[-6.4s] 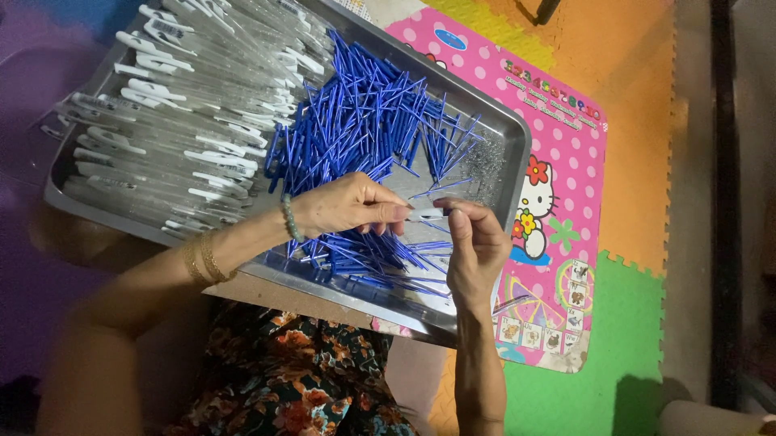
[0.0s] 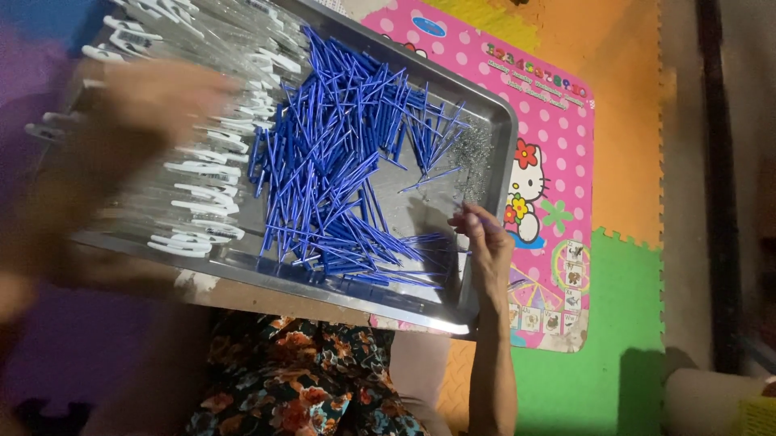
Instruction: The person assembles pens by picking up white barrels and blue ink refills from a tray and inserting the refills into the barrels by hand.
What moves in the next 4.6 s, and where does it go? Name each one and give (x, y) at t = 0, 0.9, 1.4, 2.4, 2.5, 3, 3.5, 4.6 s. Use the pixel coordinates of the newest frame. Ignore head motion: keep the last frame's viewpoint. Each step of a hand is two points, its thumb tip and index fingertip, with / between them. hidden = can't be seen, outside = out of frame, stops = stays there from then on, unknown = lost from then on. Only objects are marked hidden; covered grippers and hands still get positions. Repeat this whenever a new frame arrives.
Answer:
thin blue ink refill: (475, 216) (487, 218) (486, 220) (473, 226) (474, 225) (472, 237) (469, 235) (467, 262)
clear pen barrel with white clip: hidden hidden hidden hidden hidden (314, 148) (341, 177) (380, 208)
left hand: (234, 90)/(240, 113) (429, 203)/(437, 203) (432, 206)/(442, 206) (204, 134)/(194, 140) (205, 145)/(192, 149) (291, 126)/(282, 104) (324, 148)/(309, 146) (357, 178)/(352, 182)
right hand: (471, 217)/(464, 205) (498, 219)/(489, 209) (501, 221)/(489, 212) (494, 227)/(479, 217) (492, 227)/(477, 217) (486, 242)/(473, 231) (467, 236)/(452, 226) (427, 256)/(444, 213)

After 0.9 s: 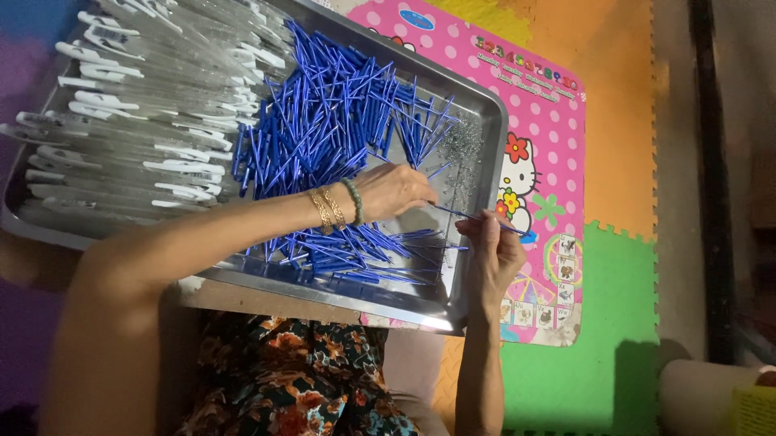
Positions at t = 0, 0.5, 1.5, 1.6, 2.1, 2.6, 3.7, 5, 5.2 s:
thin blue ink refill: (481, 220) (480, 222) (467, 228) (468, 227) (465, 241) (462, 239) (459, 267) hidden hidden
clear pen barrel with white clip: hidden hidden hidden hidden (303, 153) (332, 182) (373, 212) (217, 150) (275, 168)
left hand: (423, 206)/(431, 205) (426, 209)/(436, 208) (193, 139)/(183, 145) (194, 150)/(182, 155) (280, 131)/(270, 109) (315, 153)/(299, 151) (349, 182)/(344, 186) (221, 165)/(234, 141) (279, 181)/(290, 156)
right hand: (492, 221)/(483, 211) (495, 224)/(483, 214) (488, 229)/(473, 219) (486, 229)/(471, 219) (479, 246)/(466, 235) (460, 240)/(445, 230) (419, 262)/(437, 217) (353, 175)/(348, 171) (350, 206)/(360, 206)

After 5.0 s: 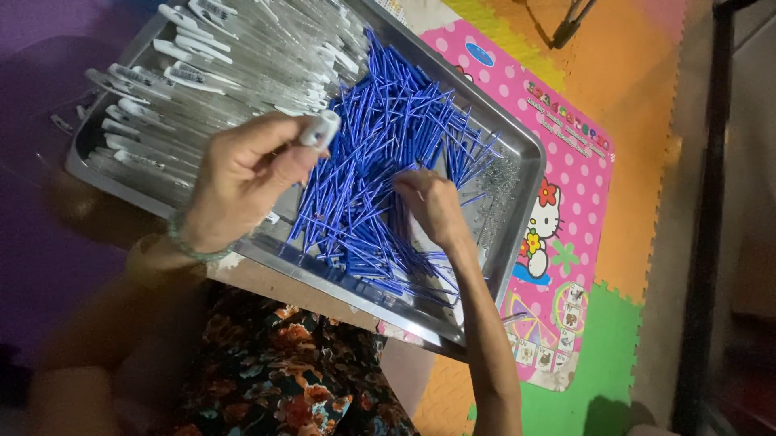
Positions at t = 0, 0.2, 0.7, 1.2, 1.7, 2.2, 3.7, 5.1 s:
clear pen barrel with white clip: (309, 143) (352, 169) (395, 204) (407, 234) (407, 240) (407, 245) (408, 239) hidden
short blue pen plunger: hidden hidden (462, 215) (471, 221) (468, 231) (465, 237) hidden hidden
left hand: (311, 157)/(326, 137) (354, 182)/(367, 160) (397, 213)/(421, 184) (413, 237)/(441, 217) (408, 243)/(438, 227) (415, 251)/(443, 238) (420, 260)/(445, 232) (139, 25)/(134, 30)
right hand: (398, 186)/(393, 181) (386, 215)/(395, 217) (467, 216)/(481, 181) (482, 218)/(506, 211) (464, 232)/(479, 212) (454, 237)/(465, 224) (472, 251)/(466, 215) (499, 277)/(494, 265)

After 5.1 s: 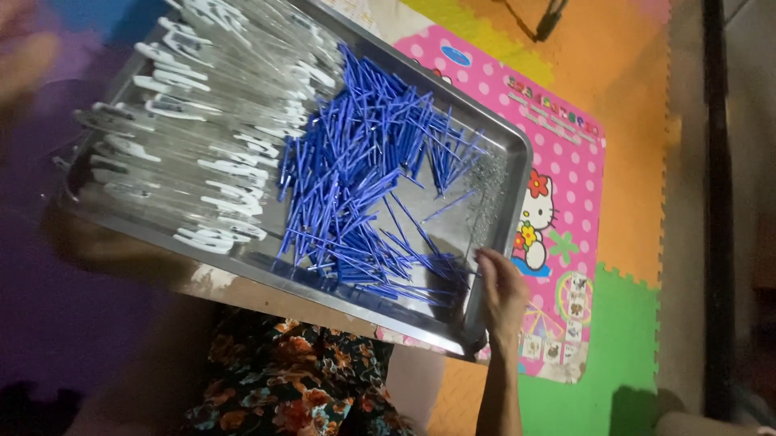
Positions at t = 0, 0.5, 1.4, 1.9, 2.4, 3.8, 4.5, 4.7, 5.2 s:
thin blue ink refill: hidden hidden hidden (449, 204) (516, 208) (533, 231) (520, 235) stops
left hand: (106, 49)/(104, 54) (400, 190)/(397, 180) (424, 155)/(427, 157) (426, 160)/(423, 166) (432, 177)/(431, 178) (474, 221)/(482, 218) (471, 220)/(485, 209) (466, 217)/(482, 206) (461, 215)/(478, 203)
right hand: (482, 261)/(477, 250) (437, 263)/(435, 244) (440, 186)/(442, 179) (464, 232)/(467, 231) (486, 229)/(489, 226) (505, 222)/(511, 220) (490, 217)/(495, 219) (490, 217)/(493, 221) (485, 218)/(487, 222)

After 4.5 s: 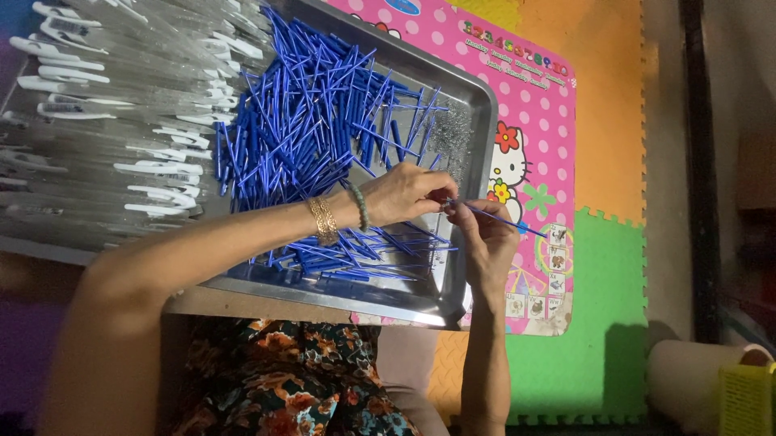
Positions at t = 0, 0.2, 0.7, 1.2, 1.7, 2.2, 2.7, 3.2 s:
thin blue ink refill: (495, 218) (494, 218) (491, 219) (467, 213) (453, 207) (450, 208) (432, 217) (431, 224)
clear pen barrel with white clip: hidden hidden hidden hidden hidden hidden (272, 104) (311, 132)
left hand: (442, 207)/(455, 193) (437, 204)/(452, 190) (432, 201)/(448, 187) (427, 199)/(451, 187) (383, 175)/(402, 170) (111, 93)/(143, 82) (287, 100)/(273, 76) (337, 139)/(334, 131)
right hand: (459, 205)/(466, 204) (459, 204)/(464, 206) (454, 206)/(458, 208) (444, 205)/(440, 201) (439, 203)/(436, 193) (436, 205)/(431, 194) (401, 205)/(400, 193) (389, 199)/(389, 191)

